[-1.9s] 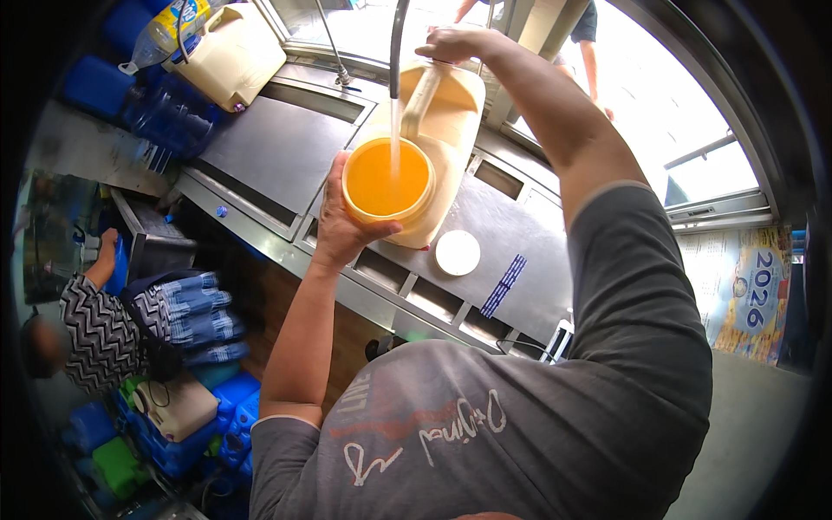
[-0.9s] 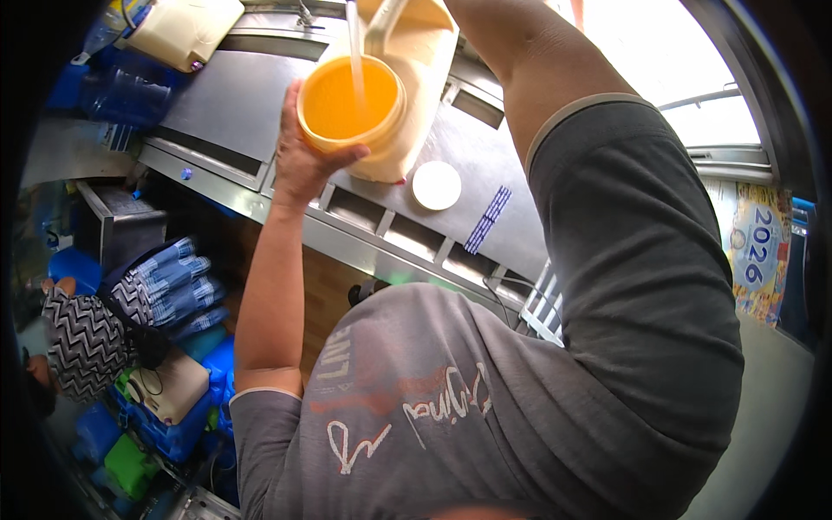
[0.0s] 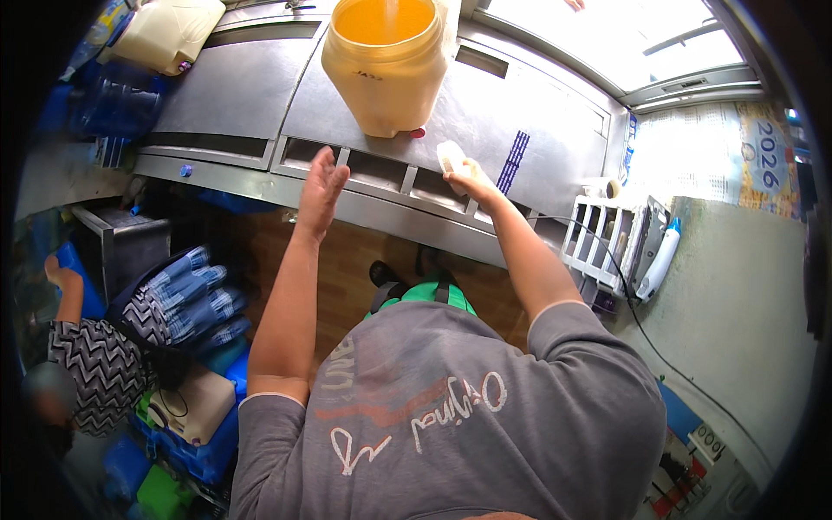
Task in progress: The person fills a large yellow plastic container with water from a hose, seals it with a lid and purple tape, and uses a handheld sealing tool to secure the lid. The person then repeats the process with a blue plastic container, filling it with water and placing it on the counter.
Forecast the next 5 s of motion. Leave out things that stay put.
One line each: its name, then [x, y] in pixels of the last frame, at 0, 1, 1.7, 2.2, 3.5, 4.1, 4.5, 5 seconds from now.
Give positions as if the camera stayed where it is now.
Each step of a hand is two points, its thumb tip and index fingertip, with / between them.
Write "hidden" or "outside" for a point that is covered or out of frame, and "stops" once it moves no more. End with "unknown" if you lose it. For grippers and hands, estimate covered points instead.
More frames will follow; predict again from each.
round cream screw lid: [451, 159] [323, 156] [309, 8] [305, 8] outside outside outside outside
left hand: [346, 166]/[329, 148] [275, 161]/[359, 142] [212, 83]/[276, 32] [213, 93]/[270, 41] [214, 80]/[264, 36] [213, 87]/[267, 37] [210, 94]/[261, 48] [224, 90]/[267, 47]
right hand: [446, 174]/[458, 158] [416, 100]/[418, 113] [444, 19]/[446, 10] [433, 14]/[436, 7] outside [429, 13]/[433, 3] [443, 8]/[445, 3] [456, 17]/[461, 8]

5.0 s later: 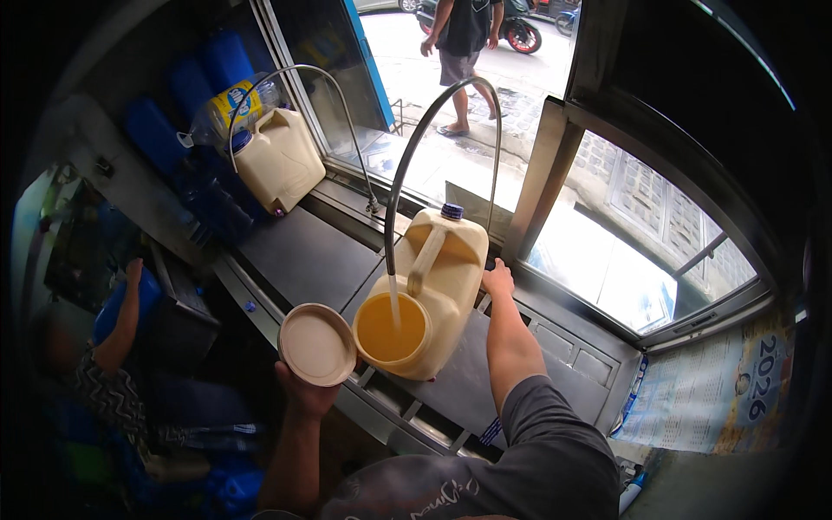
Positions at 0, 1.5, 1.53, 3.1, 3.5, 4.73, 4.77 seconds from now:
right hand: [490, 272]/[499, 258] [477, 268]/[495, 254] [477, 268]/[496, 254] [489, 281]/[503, 265] [491, 286]/[507, 273] [489, 278]/[502, 264] [489, 278]/[503, 264]

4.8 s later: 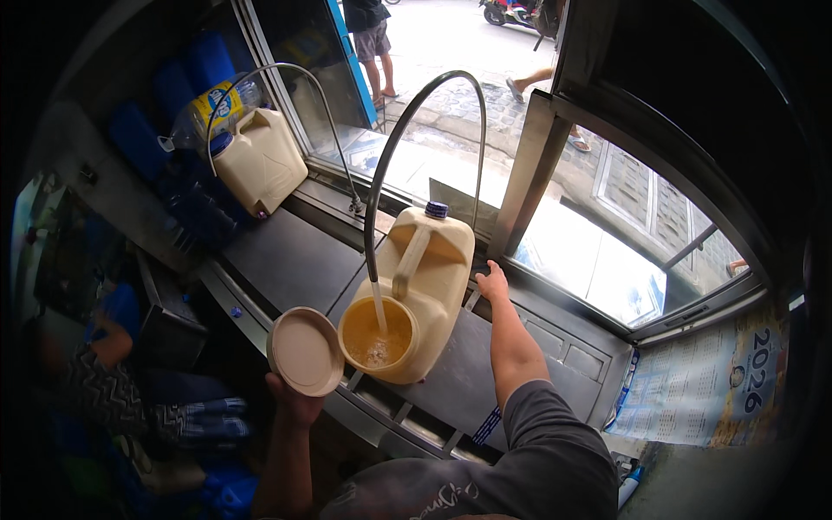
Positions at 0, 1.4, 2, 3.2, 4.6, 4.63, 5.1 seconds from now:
round cream screw lid: [307, 352] [303, 354] [307, 354] [309, 363] [299, 361] [301, 359] [331, 347]
left hand: [264, 377]/[297, 334] [258, 383]/[291, 333] [269, 380]/[309, 333] [273, 389]/[319, 339] [280, 404]/[295, 338] [285, 405]/[296, 335] [325, 396]/[320, 311]
right hand: [476, 275]/[490, 261] [483, 282]/[496, 264] [481, 279]/[498, 264] [483, 279]/[498, 262] [483, 283]/[494, 265] [483, 285]/[494, 266] [481, 296]/[494, 278]

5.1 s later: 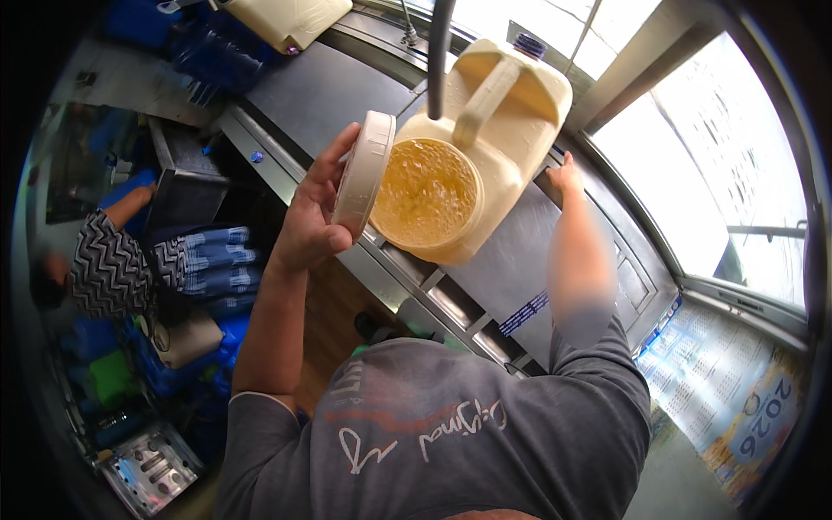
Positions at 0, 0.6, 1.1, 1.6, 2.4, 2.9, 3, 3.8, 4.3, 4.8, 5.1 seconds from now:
round cream screw lid: [364, 177] [434, 200] [437, 197] [438, 192] [433, 179] [449, 211] stops
purple plastic seal band: [525, 312] [533, 310] [516, 312] [438, 303] [445, 195] [305, 330] [310, 318] [347, 303] [466, 349] [387, 337] [405, 279]
left hand: [342, 250]/[357, 129] [420, 258]/[449, 157] [436, 257]/[450, 148] [403, 240]/[447, 143] [420, 236]/[414, 128] [381, 258]/[401, 245] [383, 248]/[398, 242] [372, 244]/[381, 255] [337, 232]/[354, 159] [373, 279]/[392, 256] [373, 213]/[382, 167]
right hand: [549, 167]/[568, 153] [526, 305]/[539, 306] [532, 292]/[539, 287] [515, 221]/[519, 204] [487, 173]/[505, 153] [367, 316]/[377, 294] [392, 310]/[432, 267] [388, 285]/[385, 278] [491, 326]/[496, 321] [466, 312]/[475, 312] [497, 273]/[510, 285]

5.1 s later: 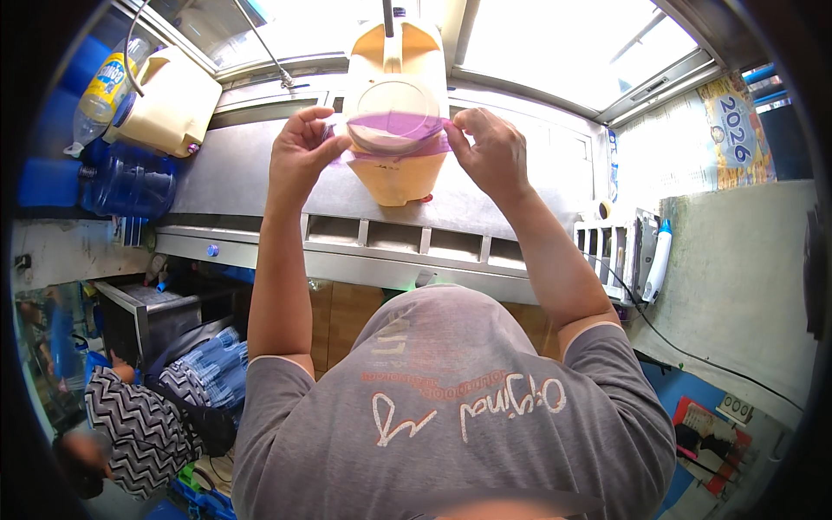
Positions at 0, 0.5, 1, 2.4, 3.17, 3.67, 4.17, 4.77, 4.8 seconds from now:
purple plastic seal band: [394, 136] [394, 119] [395, 130] stops
white and blue heat gun: [658, 263] [658, 263] [658, 263] [543, 190] [511, 165] [505, 158] [503, 162] [508, 159] [509, 157]
left hand: [345, 137]/[333, 114] [349, 99]/[344, 101] [427, 128]/[409, 60] [421, 159]/[420, 76] [404, 149]/[415, 82] [406, 147]/[416, 82] [412, 149]/[412, 84] stops
right hand: [448, 126]/[461, 127] [442, 95]/[451, 93] [624, 197]/[641, 189] [569, 230]/[549, 199] [560, 200]/[529, 166] [552, 192]/[523, 156] [552, 200]/[522, 163] [559, 201]/[528, 160] [561, 196]/[530, 155]

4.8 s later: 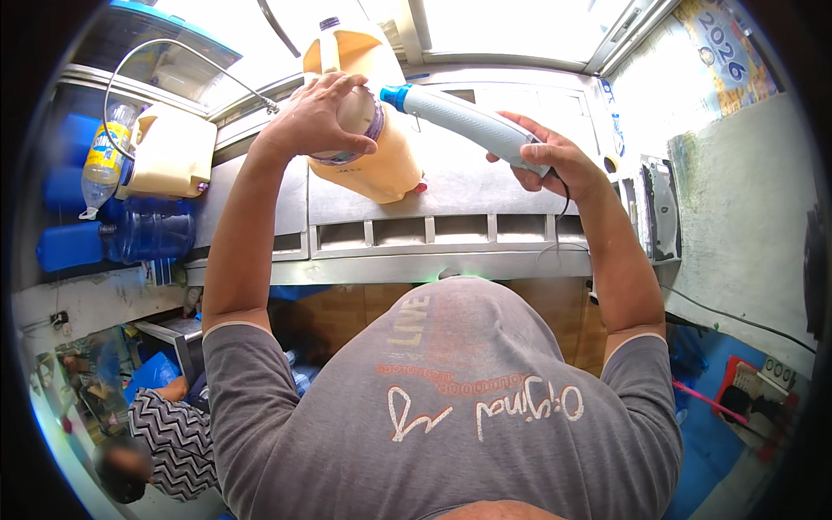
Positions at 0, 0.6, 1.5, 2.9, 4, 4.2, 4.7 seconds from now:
white and blue heat gun: [468, 123] [478, 145] [469, 110] [481, 110] [347, 111] [344, 86] [474, 137]
left hand: [369, 148]/[361, 79] [375, 147]/[359, 76] [363, 139]/[347, 63] [377, 157]/[297, 107] [378, 159]/[303, 104] [364, 162]/[300, 100] [290, 111]/[316, 70]
right hand: [524, 151]/[495, 116] [528, 173]/[502, 137] [520, 136]/[494, 98] [546, 137]/[499, 82] [359, 148]/[331, 86] [343, 120]/[337, 61] [494, 203]/[499, 131]

